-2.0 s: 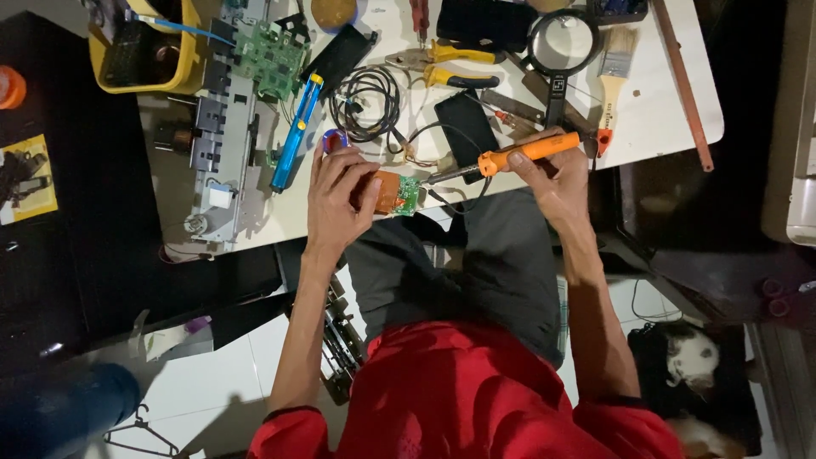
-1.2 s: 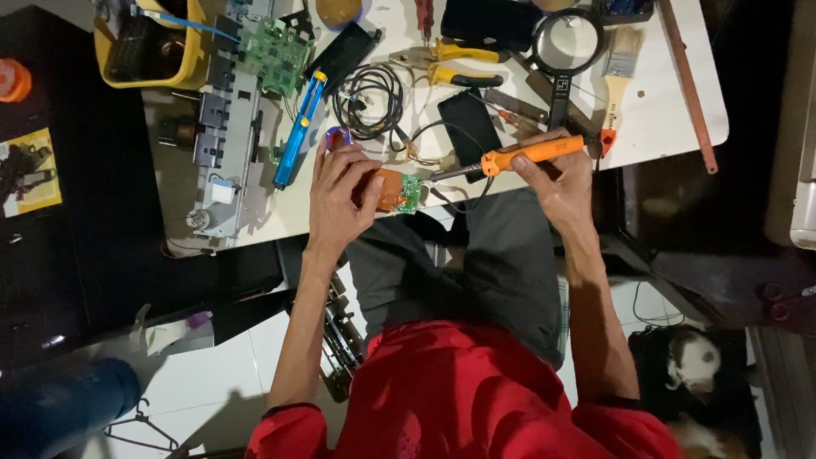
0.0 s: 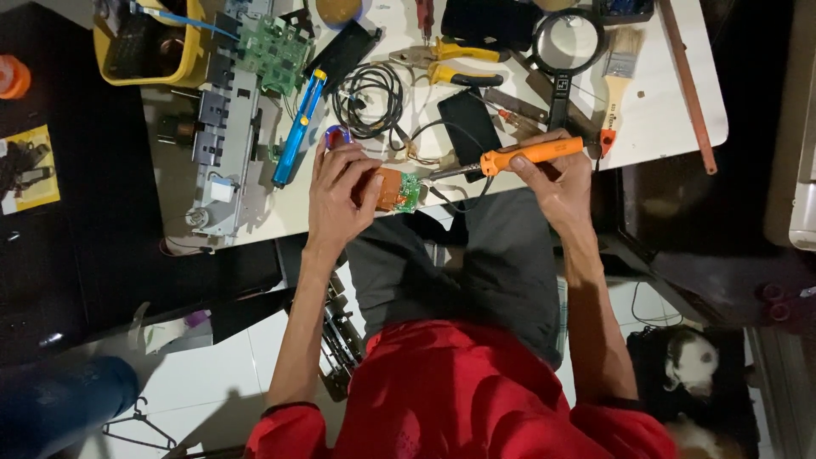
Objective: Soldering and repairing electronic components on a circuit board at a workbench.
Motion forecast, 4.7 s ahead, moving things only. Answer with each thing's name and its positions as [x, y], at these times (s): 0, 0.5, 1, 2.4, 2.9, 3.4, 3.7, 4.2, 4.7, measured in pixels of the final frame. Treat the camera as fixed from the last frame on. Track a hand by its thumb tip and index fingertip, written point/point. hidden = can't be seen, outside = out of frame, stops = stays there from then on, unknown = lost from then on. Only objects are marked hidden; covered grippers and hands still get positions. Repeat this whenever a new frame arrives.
orange-handled soldering iron: [513, 159] [510, 158] [508, 160] outside outside outside outside outside outside
blue and yellow desoldering pump: [300, 128] [300, 128] [300, 128] [305, 232] [321, 273] [339, 317] [350, 346] [536, 259] [615, 229]
left hand: [384, 174]/[381, 165] [383, 175]/[380, 166] [366, 169]/[366, 157] [317, 240]/[337, 244] unknown
right hand: [518, 158]/[527, 144] [513, 157]/[521, 146] [512, 155]/[519, 150] [795, 3]/outside outside outside outside outside [718, 124]/[698, 108]

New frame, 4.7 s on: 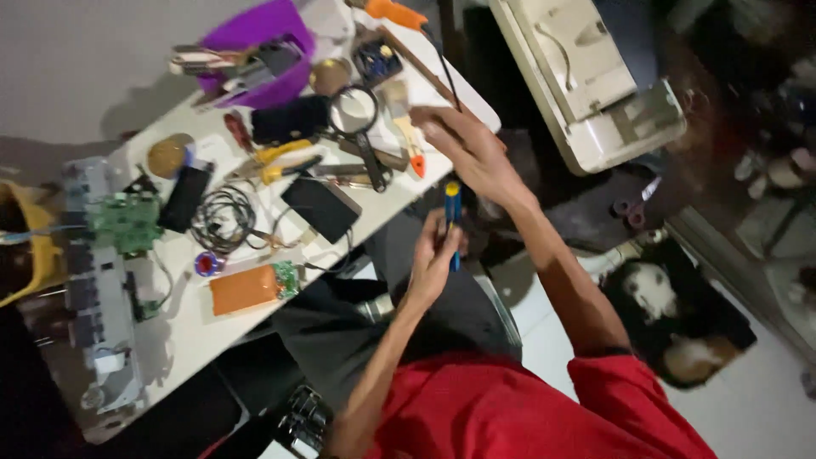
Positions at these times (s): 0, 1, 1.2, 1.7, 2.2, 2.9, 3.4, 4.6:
blue and yellow desoldering pump: [453, 223] [510, 198] [514, 198] [516, 202] [517, 209] [528, 206] [527, 203] [539, 204]
left hand: [457, 228]/[461, 214] [507, 191]/[499, 170] [509, 187]/[517, 187] [510, 192]/[511, 180] [504, 201]/[518, 217] [536, 217]/[536, 199] [525, 202]/[526, 216] [543, 214]/[550, 198]
right hand: [431, 127]/[421, 120] [522, 204]/[519, 189] [525, 205]/[522, 189] [528, 210]/[524, 195] [525, 214]/[524, 200] [518, 200]/[506, 221] [522, 205]/[506, 199] [540, 206]/[515, 223]

